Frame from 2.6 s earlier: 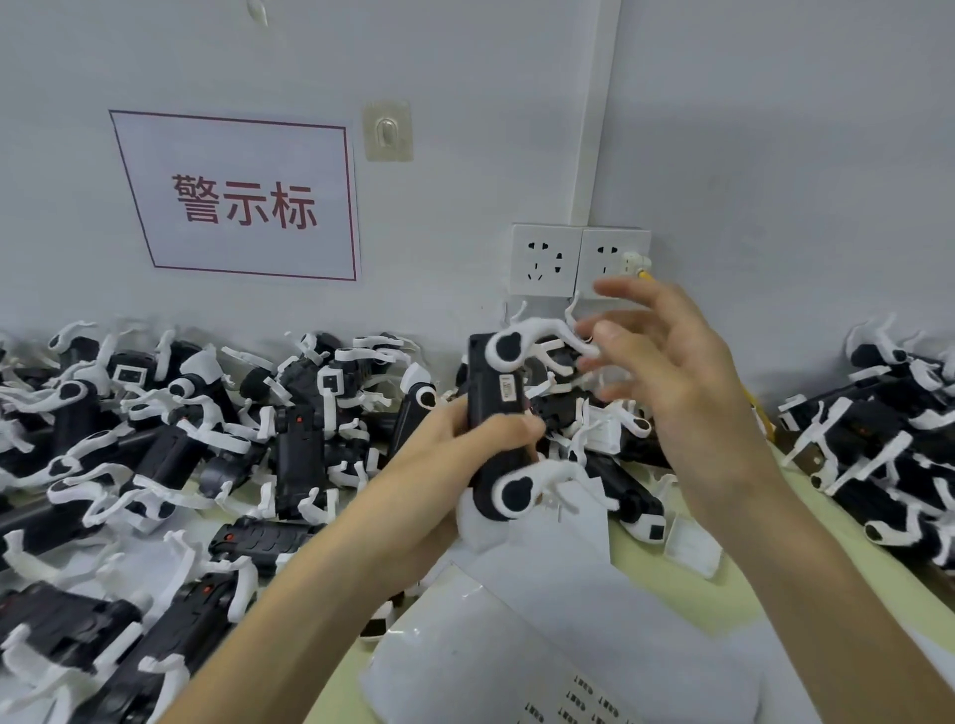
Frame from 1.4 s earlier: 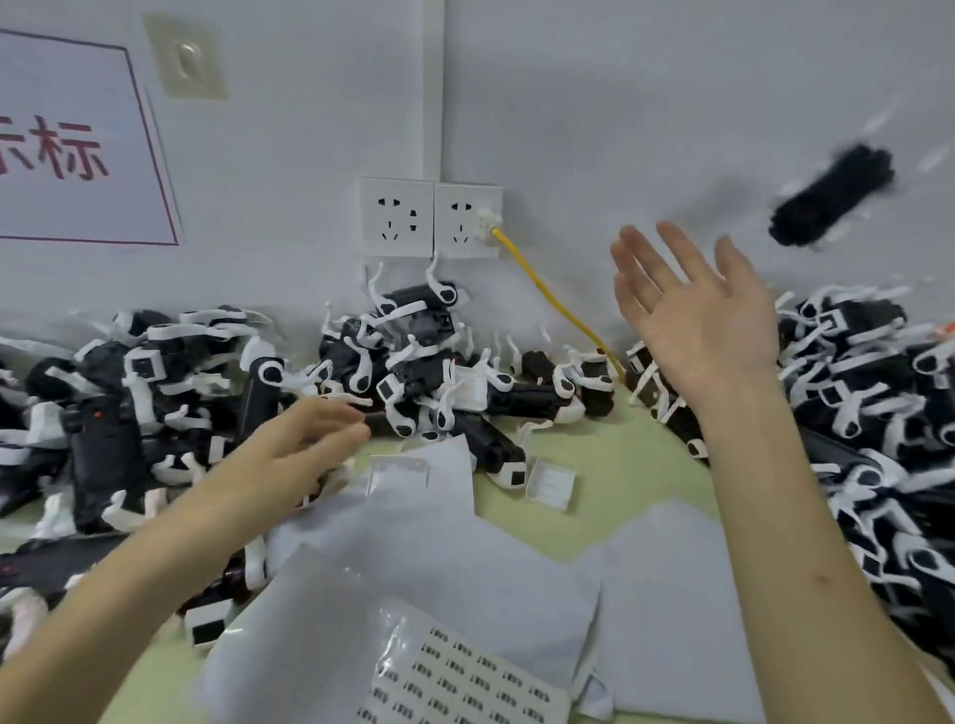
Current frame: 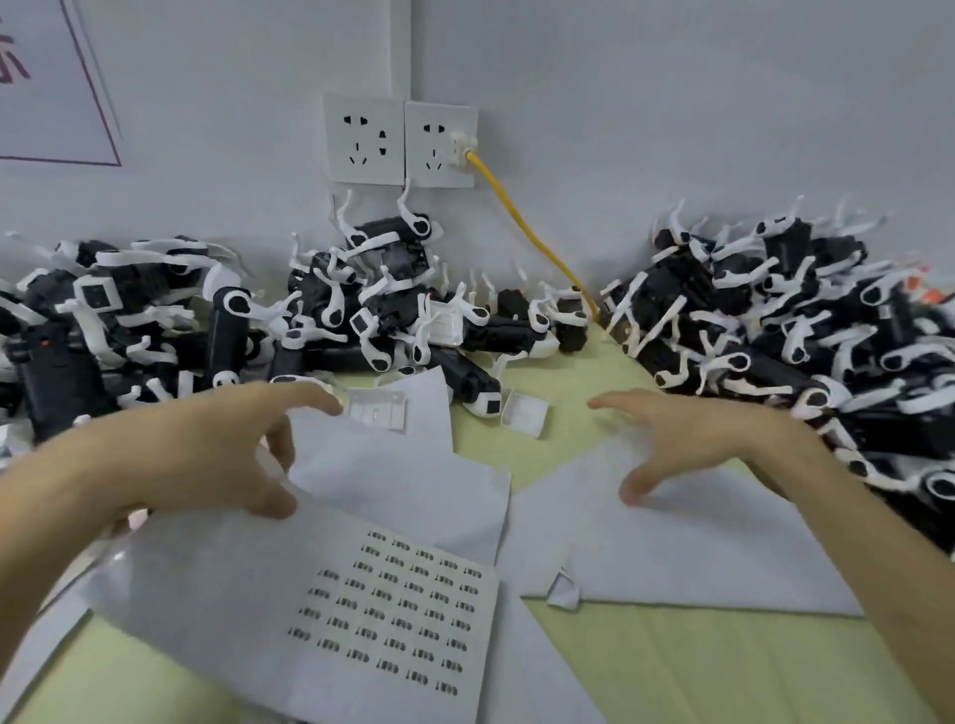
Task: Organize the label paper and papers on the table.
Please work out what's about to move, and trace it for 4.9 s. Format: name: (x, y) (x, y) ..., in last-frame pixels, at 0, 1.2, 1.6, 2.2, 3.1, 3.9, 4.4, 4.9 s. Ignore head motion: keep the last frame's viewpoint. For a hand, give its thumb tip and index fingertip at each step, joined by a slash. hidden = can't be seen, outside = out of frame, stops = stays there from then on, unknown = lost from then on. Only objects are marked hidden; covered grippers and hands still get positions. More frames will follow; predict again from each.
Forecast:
partly used label sheet: (313, 605) (330, 580) (332, 498) (546, 479) stops
blank glossy backing sheet: (679, 537) (507, 600) (505, 473) (606, 445) stops
folded sheet with few labels: (530, 672) (530, 672) (530, 672) outside (416, 285) (408, 282) (436, 295) (397, 263)
left hand: (298, 506)/(352, 406) (348, 487)/(353, 386) (355, 335)/(331, 274) (417, 697)/(408, 556) (265, 275)/(230, 279) (294, 278)/(313, 285) (270, 288)/(300, 305) (264, 277)/(306, 274)
right hand: (618, 495)/(585, 408) (528, 479)/(527, 473) (580, 444)/(560, 424) (685, 376)/(691, 329) (477, 206)/(466, 199) (470, 201)/(443, 235) (508, 202)/(483, 230) (495, 217)/(468, 231)

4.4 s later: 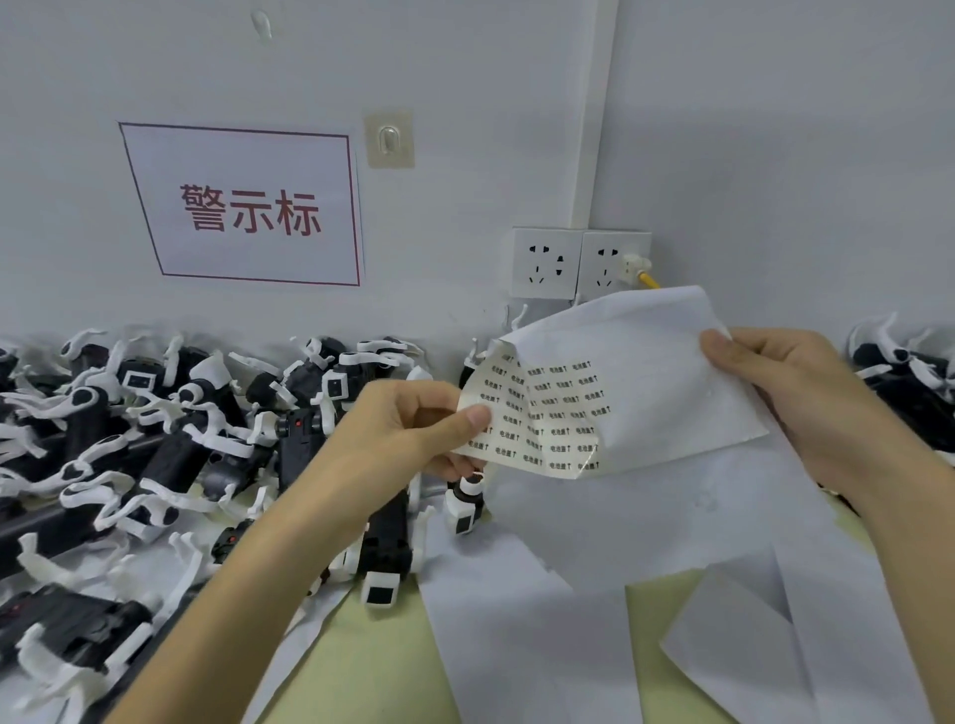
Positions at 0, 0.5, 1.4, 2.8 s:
folded sheet with few labels: (634, 430) (600, 398) (855, 564) (764, 583)
plain white paper sheet: (530, 642) (530, 642) (530, 642) (523, 506)
left hand: (485, 410)/(500, 422) (488, 404)/(515, 400) (423, 351)/(428, 346) (407, 461)/(454, 411)
right hand: (704, 339)/(673, 361) (689, 351)/(654, 359) (856, 483)/(901, 410) (628, 342)/(606, 379)

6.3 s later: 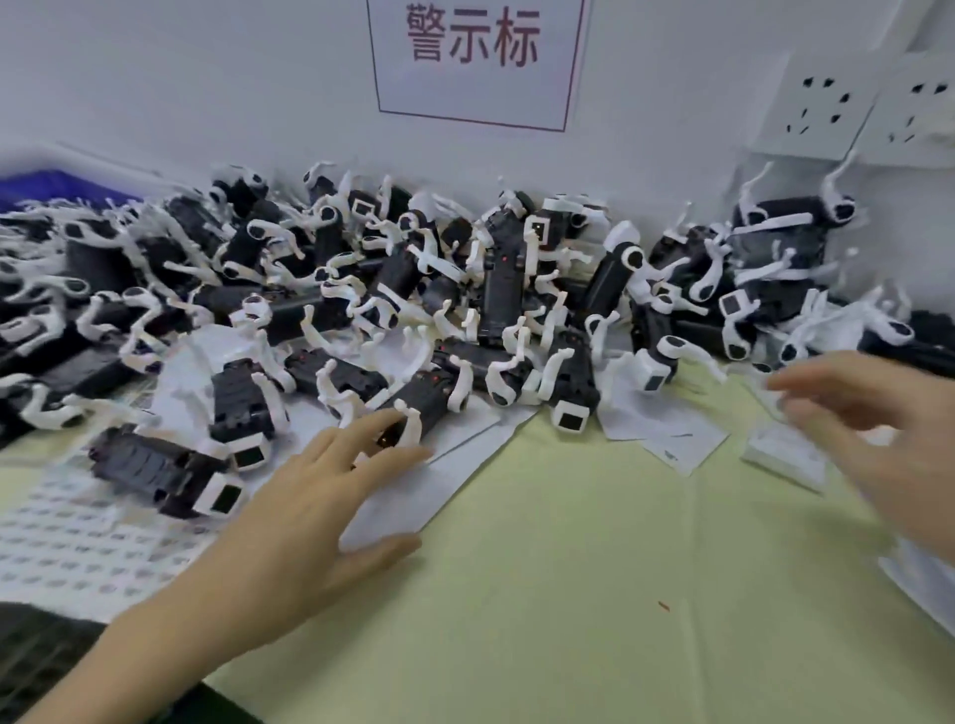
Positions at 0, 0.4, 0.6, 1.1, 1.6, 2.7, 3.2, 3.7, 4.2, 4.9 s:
full glossy label sheet: (104, 560) (104, 560) (104, 560) (65, 593) (68, 600) hidden hidden hidden (792, 98) (864, 86)
left hand: (427, 535)/(440, 455) (381, 419)/(405, 410) (344, 404)/(392, 399) (306, 435)/(353, 424) (312, 413)/(343, 450) unknown
right hand: (754, 402)/(734, 387) (377, 486)/(353, 437) (232, 549)/(272, 483) (160, 618)/(161, 525) (194, 558)/(183, 529) unknown

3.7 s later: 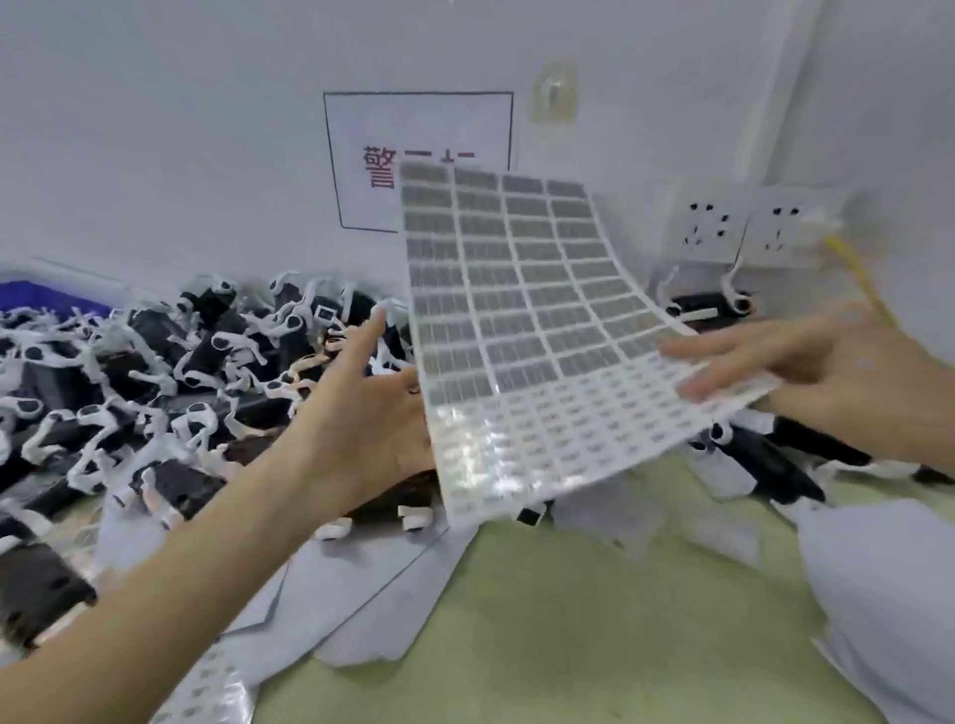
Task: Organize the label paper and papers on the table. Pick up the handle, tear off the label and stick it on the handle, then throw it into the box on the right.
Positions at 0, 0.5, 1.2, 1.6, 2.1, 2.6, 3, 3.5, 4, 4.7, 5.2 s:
black handle with white clips: (528, 471) (528, 471) (528, 471) (528, 471) (528, 471) (528, 471) (528, 471) (528, 471) (528, 471) (535, 484) (554, 371)
full glossy label sheet: hidden (655, 251) (694, 255) (739, 231) (822, 236) (931, 302) (850, 291) (816, 310) (768, 508) (770, 570) (711, 589)

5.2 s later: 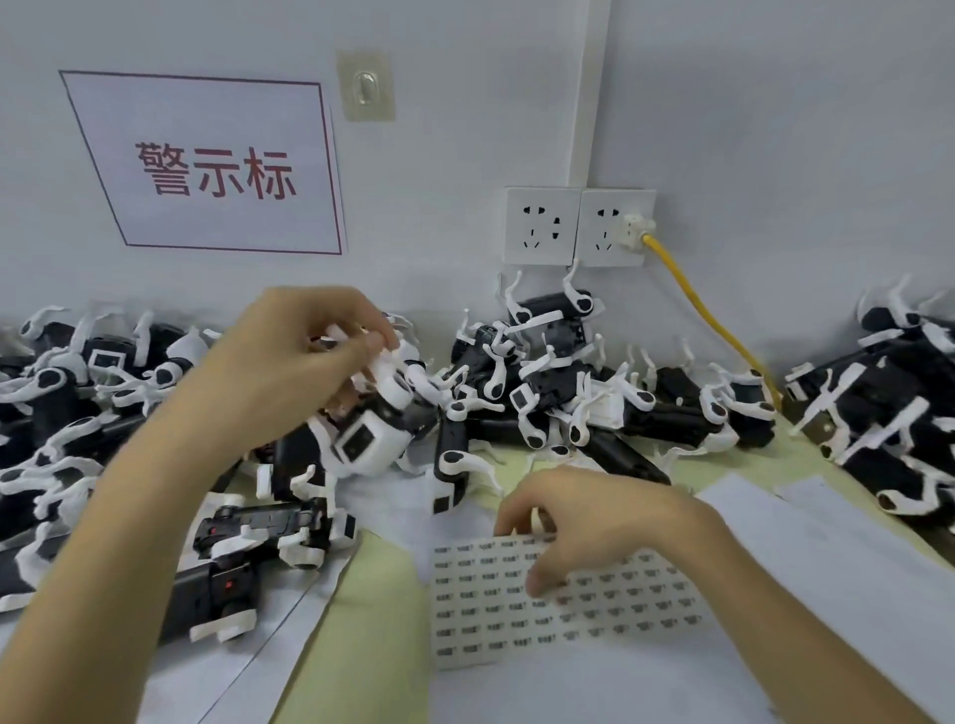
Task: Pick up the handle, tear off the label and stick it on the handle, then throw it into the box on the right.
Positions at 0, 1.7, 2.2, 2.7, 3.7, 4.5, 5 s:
black handle with white clips: (376, 421) (493, 301) (507, 350) (502, 358) (575, 333) (445, 503) hidden
full glossy label sheet: (575, 634) (529, 630) (529, 630) (529, 630) (544, 679) (522, 690) (484, 542)
left hand: (377, 335)/(396, 350) (432, 321)/(453, 345) (488, 312)/(466, 325) (499, 314)/(473, 323) (535, 619)/(550, 544) outside (458, 472)/(473, 481)
right hand: (521, 588)/(494, 547) (548, 337)/(540, 293) (536, 360)/(500, 332) (530, 374)/(477, 317) (590, 358)/(585, 308) (490, 542)/(463, 500) (545, 428)/(531, 408)

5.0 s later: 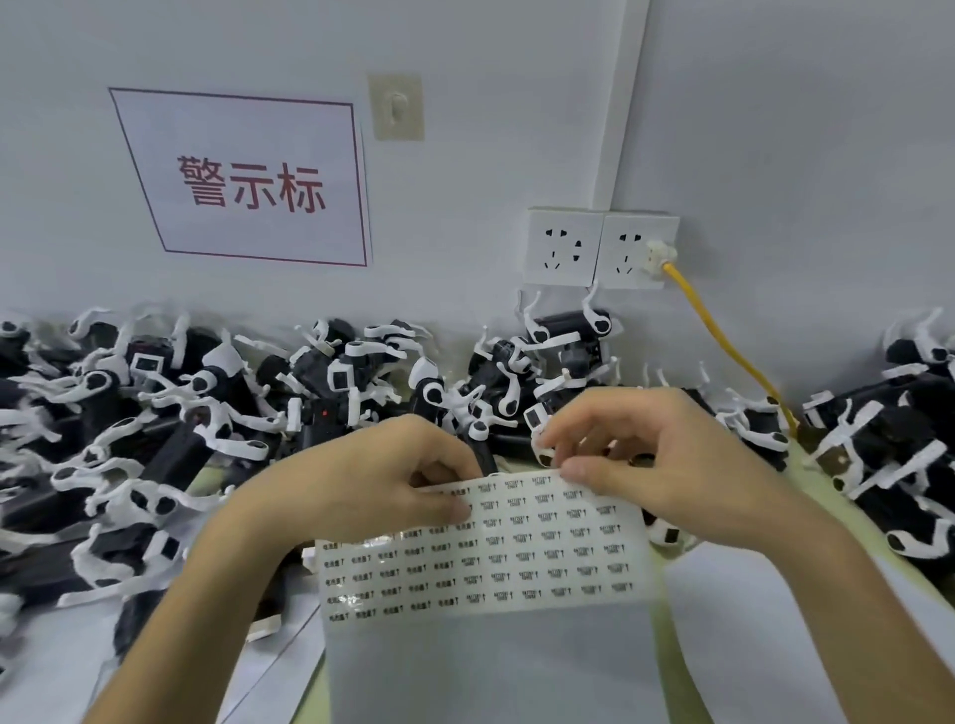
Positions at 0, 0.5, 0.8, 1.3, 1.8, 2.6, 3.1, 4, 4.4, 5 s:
full glossy label sheet: (489, 597) (488, 578) (495, 498) (501, 467) (485, 495) (522, 524) (529, 544) (541, 543) (545, 547) (535, 543)
left hand: (469, 501)/(482, 513) (465, 456)/(477, 470) (448, 398)/(463, 406) (487, 436)/(476, 317) (483, 464)/(479, 292) (486, 443)/(524, 305) (510, 441)/(522, 306) (508, 434)/(530, 323) (519, 442)/(539, 327) (521, 427)/(519, 311)
right hand: (553, 468)/(540, 452) (518, 470)/(512, 445) (484, 491)/(489, 449) (497, 435)/(509, 391) (512, 427)/(516, 397) (553, 396)/(539, 399) (536, 413)/(537, 422) (529, 424)/(538, 407) (548, 409)/(548, 425) (534, 423)/(535, 407)

